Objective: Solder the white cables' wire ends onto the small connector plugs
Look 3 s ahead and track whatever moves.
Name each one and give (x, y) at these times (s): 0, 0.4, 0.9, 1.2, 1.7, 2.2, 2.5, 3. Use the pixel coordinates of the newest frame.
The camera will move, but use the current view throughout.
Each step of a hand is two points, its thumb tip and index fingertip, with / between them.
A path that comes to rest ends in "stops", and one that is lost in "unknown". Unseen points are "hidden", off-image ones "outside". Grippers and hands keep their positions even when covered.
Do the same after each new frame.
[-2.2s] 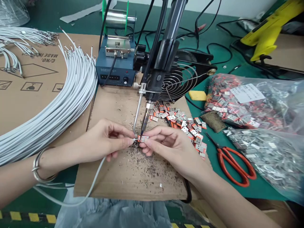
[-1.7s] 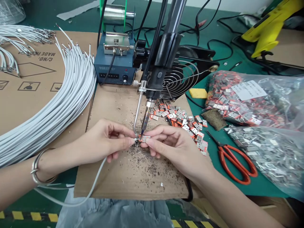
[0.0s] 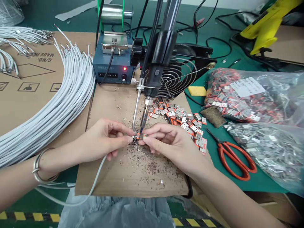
left hand: (134, 140)/(134, 140) (135, 142)/(133, 145) (135, 143)/(132, 146) (135, 143)/(133, 145) (134, 143)/(131, 146) (135, 143)/(132, 146) (135, 145)/(133, 147) (132, 145)/(130, 146)
right hand: (141, 139)/(143, 135) (140, 139)/(141, 136) (143, 138)/(142, 136) (143, 139)/(143, 136) (142, 140)/(142, 136) (143, 142)/(143, 137) (144, 141)/(143, 136) (142, 145)/(143, 138)

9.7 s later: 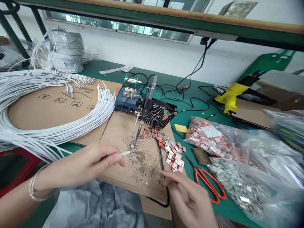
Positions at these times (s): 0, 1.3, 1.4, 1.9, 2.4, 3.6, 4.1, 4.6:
white cable: hidden (81, 161) (80, 161) (81, 160) (80, 162) hidden (91, 152) (81, 149)
small orange and silver connector plug: hidden hidden hidden hidden hidden hidden (177, 163) (162, 155)
right hand: (172, 184)/(161, 176) (124, 166)/(122, 168) (124, 168)/(120, 168) (124, 174)/(120, 173) (126, 167)/(126, 170) (185, 162)/(183, 160) (177, 161)/(180, 166) unknown

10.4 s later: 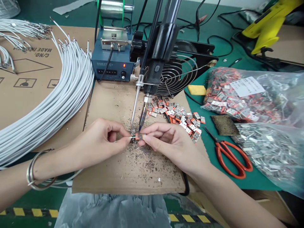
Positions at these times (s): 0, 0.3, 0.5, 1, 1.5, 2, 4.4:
right hand: (140, 136)/(140, 135) (141, 140)/(141, 136) (142, 141)/(142, 137) (141, 139)/(141, 137) (141, 139)/(141, 137) (142, 140)/(142, 137) (186, 207)/(176, 199)

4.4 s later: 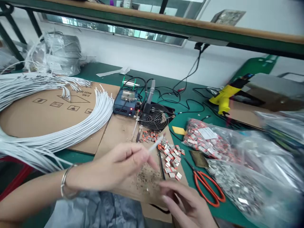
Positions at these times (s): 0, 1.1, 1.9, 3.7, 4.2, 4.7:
white cable: (153, 148) (88, 186) (85, 183) hidden (97, 176) (103, 169)
small orange and silver connector plug: hidden hidden hidden hidden (169, 153) (138, 149)
left hand: (148, 150)/(157, 169) (142, 185)/(138, 195) (138, 192)/(134, 210) unknown
right hand: (162, 194)/(156, 187) (146, 177)/(147, 191) (140, 193)/(145, 201) (188, 150)/(184, 149) (169, 154)/(169, 154) (136, 148)/(137, 148)

